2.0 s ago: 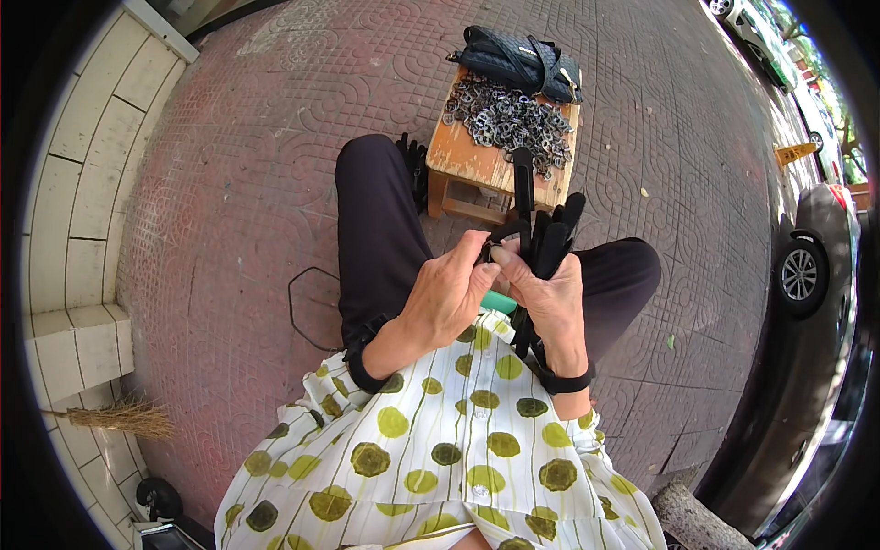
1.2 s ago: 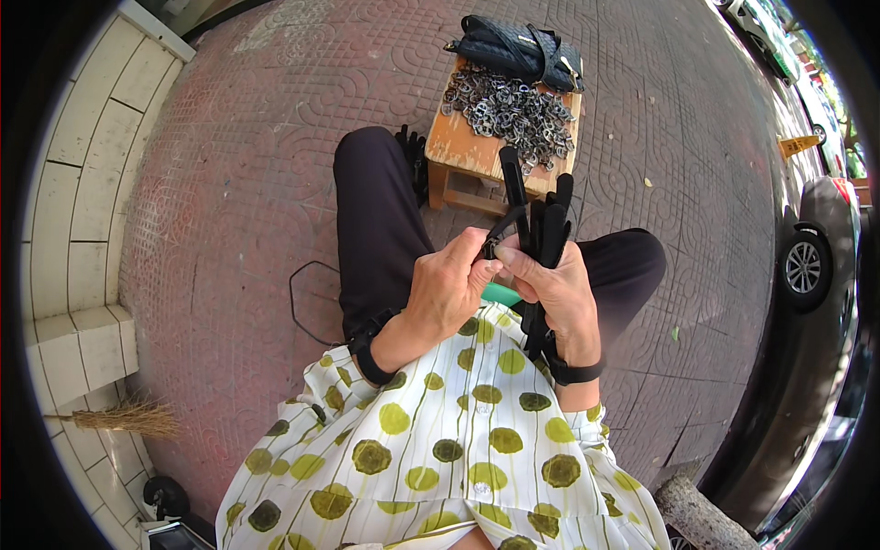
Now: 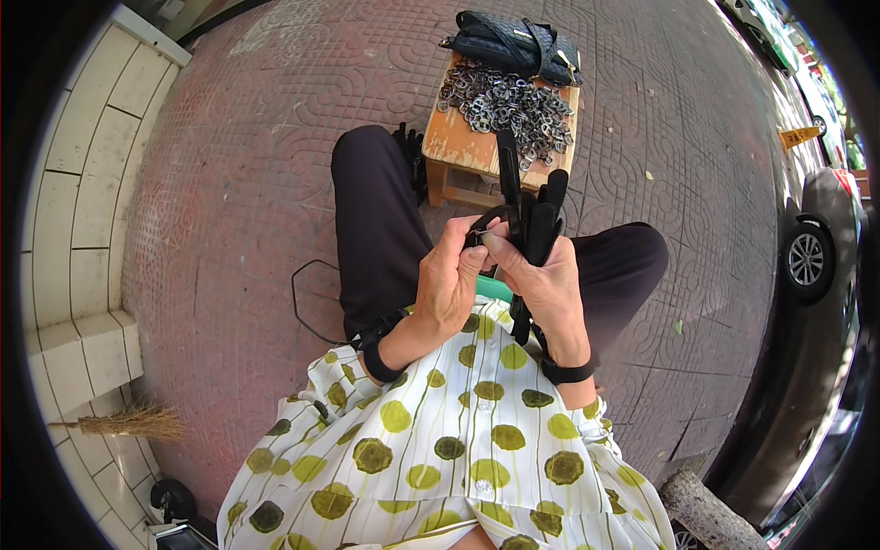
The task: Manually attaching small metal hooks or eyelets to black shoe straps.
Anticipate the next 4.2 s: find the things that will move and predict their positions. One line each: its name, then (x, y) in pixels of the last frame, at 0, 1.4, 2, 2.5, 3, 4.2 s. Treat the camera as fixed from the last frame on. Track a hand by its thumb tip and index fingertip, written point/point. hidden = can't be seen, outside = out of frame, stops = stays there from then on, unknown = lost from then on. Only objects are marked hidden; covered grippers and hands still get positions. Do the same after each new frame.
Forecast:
bundle of black straps: (536, 238) (552, 239) (567, 236) (537, 233) (543, 233) (558, 217)
black strap with metal buckle: (478, 232) (483, 229) (499, 236) (497, 256) (495, 245) hidden
left hand: (485, 244)/(488, 222) (484, 243)/(488, 253) (489, 257)/(508, 252) (491, 266)/(498, 265) (493, 250)/(499, 266) (422, 144)/(410, 141)
right hand: (493, 240)/(491, 240) (511, 232)/(507, 233) (526, 223)/(521, 227) (502, 231)/(510, 237) (507, 228)/(508, 241) (532, 208)/(530, 211)

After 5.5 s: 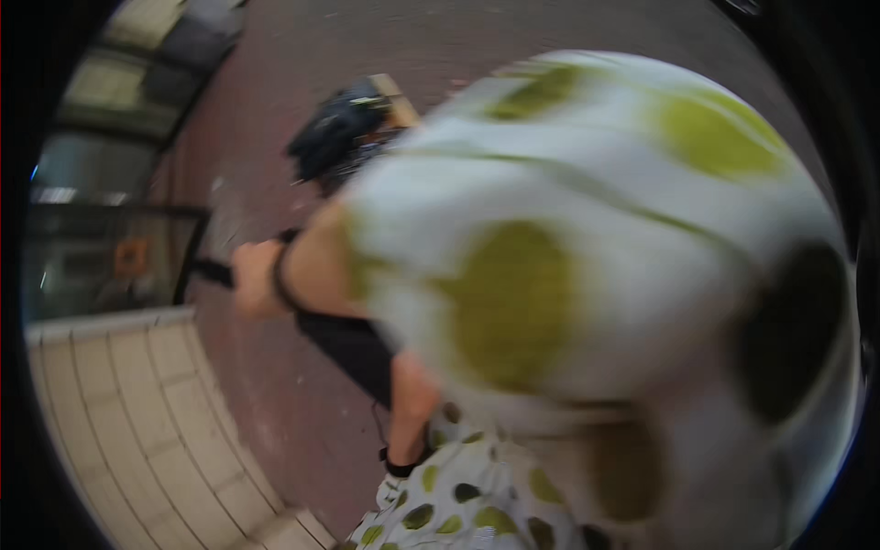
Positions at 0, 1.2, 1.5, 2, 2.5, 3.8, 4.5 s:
bundle of black straps: (217, 274) (429, 275) (438, 281) (471, 240) (453, 214) (467, 219) (444, 244)
black shoe strap: hidden hidden (413, 275) (409, 255) (400, 242) (445, 256) hidden
left hand: (453, 345)/(454, 324) (419, 295)/(424, 298) (405, 293)/(418, 297) (416, 296)/(429, 301) (406, 262)/(418, 264) (378, 226)/(369, 221) (439, 287)/(446, 285)
right hand: (277, 280)/(287, 272) (399, 256)/(397, 248) (413, 244)/(412, 259) (465, 175)/(454, 189) (434, 183)/(435, 198) (445, 222)/(457, 233) (426, 255)/(439, 265)

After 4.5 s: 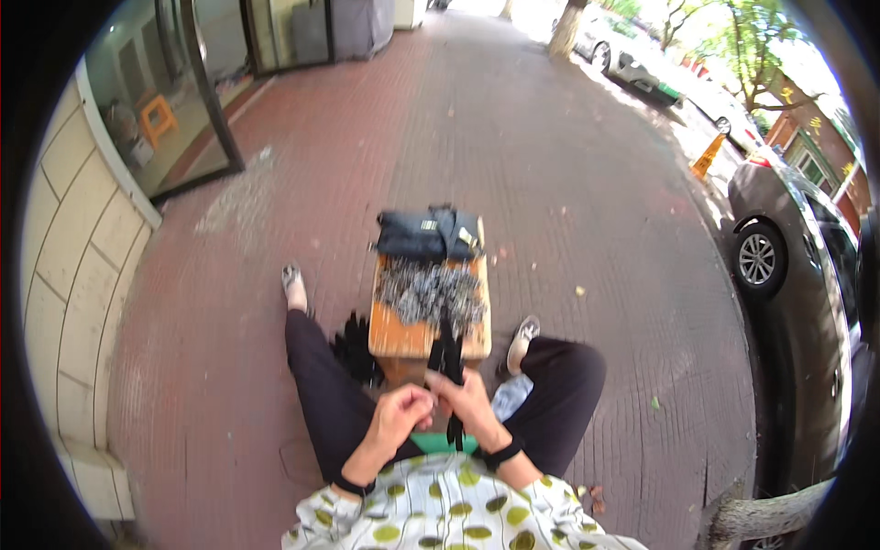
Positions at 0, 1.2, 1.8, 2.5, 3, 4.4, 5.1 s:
bundle of black straps: (451, 374) (449, 385) (446, 390) (449, 392) (475, 379) (456, 391) (448, 412)
black shoe strap: hidden (391, 376) (396, 384) (391, 382) (417, 403) (413, 412) (421, 430)
small metal buckle: hidden (420, 394) (416, 399) (413, 395) (445, 373) (428, 404) (422, 430)
left hand: (427, 401)/(431, 403) (402, 400)/(411, 394) (416, 408)/(413, 404) (408, 398)/(408, 399) (405, 427)/(415, 399) (399, 421)/(403, 411) (417, 435)/(416, 420)
right hand: (434, 374)/(436, 386) (428, 388)/(425, 394) (421, 400)/(421, 403) (421, 400)/(420, 395) (454, 377)/(449, 368) (435, 405)/(433, 399) (432, 427)/(427, 422)

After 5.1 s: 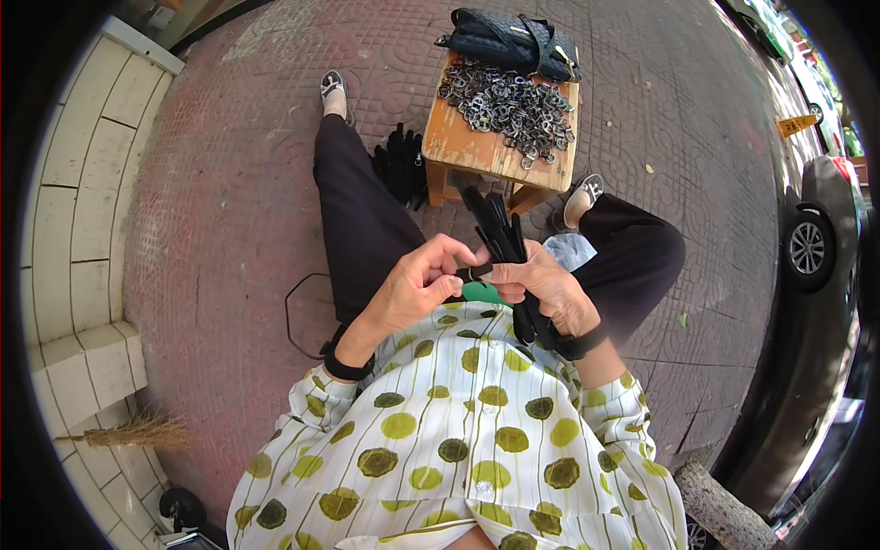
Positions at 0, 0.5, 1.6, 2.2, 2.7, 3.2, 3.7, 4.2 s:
bundle of black straps: (509, 257) (521, 243) (499, 237) (513, 224) (523, 240) (524, 240) (528, 224) (508, 229)
black shoe strap: (470, 274) (459, 269) (449, 269) (462, 257) (465, 274) (460, 269) (476, 251) (462, 262)
left hand: (463, 280)/(465, 260) (475, 278)/(464, 257) (469, 268)/(459, 257) (474, 259)/(464, 254) (477, 272)/(465, 268) (475, 270)/(464, 257) stops
right hand: (485, 272)/(479, 265) (486, 250)/(485, 252) (475, 253)/(481, 248) (480, 232)/(489, 250) (490, 246)/(491, 258) (490, 238)/(492, 253) (492, 233)/(496, 248) (479, 243)/(483, 253)

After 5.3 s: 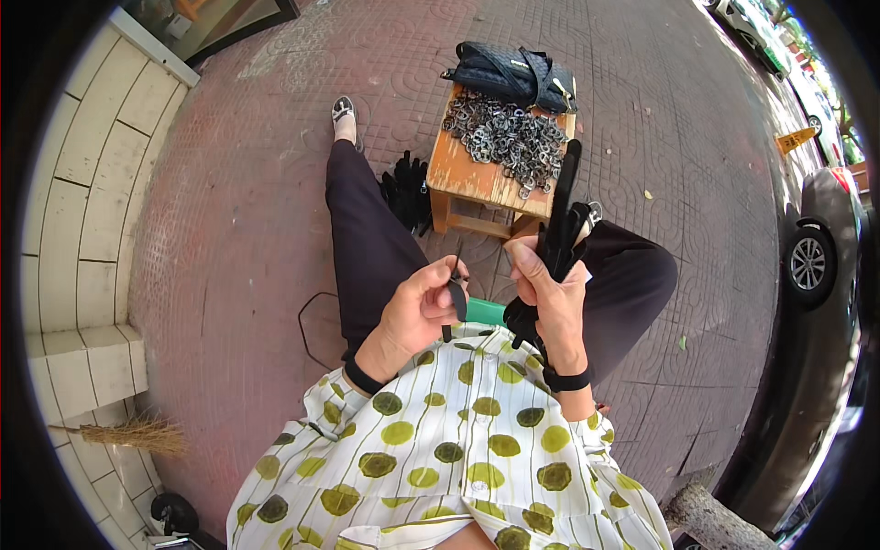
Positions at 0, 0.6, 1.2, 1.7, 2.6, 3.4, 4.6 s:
bundle of black straps: (553, 254) (521, 264) (514, 268) (513, 269) (501, 277) (509, 270) (512, 272)
black shoe strap: (458, 291) (468, 301) (469, 315) (462, 322) (452, 325) (452, 318) (442, 327)
small metal buckle: (458, 279) (476, 291) (474, 297) (472, 296) (464, 301) (461, 300) (453, 311)
left hand: (447, 271)/(457, 273) (464, 283)/(477, 285) (474, 303)/(464, 295) (471, 303)/(461, 294) (462, 303)/(453, 299) (458, 300)/(455, 295) (450, 311)/(442, 306)
right hand: (520, 249)/(511, 250) (485, 272)/(489, 281) (481, 275)/(486, 285) (480, 280)/(486, 292) (470, 292)/(470, 294) (475, 285)/(479, 283) (469, 302)/(468, 292)

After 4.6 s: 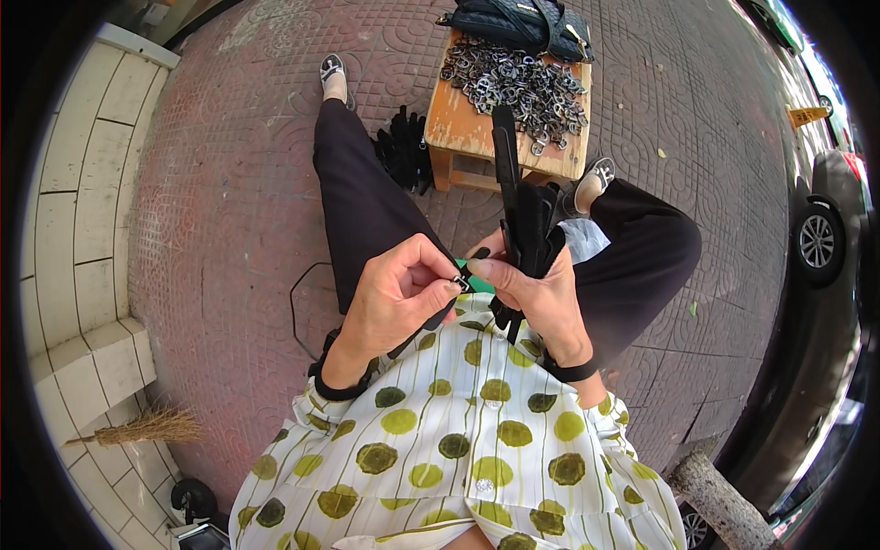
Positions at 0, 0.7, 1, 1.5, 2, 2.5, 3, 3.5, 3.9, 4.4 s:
bundle of black straps: (528, 238) (531, 238) (498, 239) (505, 238) (544, 214) (547, 223) (534, 224) (529, 229) (530, 229) (531, 244)
black shoe strap: (448, 302) (456, 290) (448, 285) (454, 280) (475, 261) (480, 264) (474, 260) (473, 244) (475, 255) (466, 257)
small metal buckle: (461, 283) (469, 252) (459, 255) (465, 254) (490, 229) (494, 234) (481, 238) (472, 246) (473, 254) (466, 254)
left hand: (457, 284)/(447, 278) (464, 259)/(459, 248) (459, 257)/(458, 254) (463, 257)/(459, 249) (467, 238)/(482, 219) (471, 266)/(488, 223) (478, 261)/(481, 224) (467, 253)/(460, 243) (476, 265)/(479, 241) (463, 261)/(464, 249)
right hand: (478, 272)/(477, 261) (480, 251)/(494, 245) (470, 252)/(480, 239) (475, 259)/(485, 248) (503, 225)/(506, 231) (509, 227)/(511, 234) (498, 231)/(501, 234) (483, 246)/(490, 247) (486, 244)/(488, 242) (480, 259)/(484, 249)

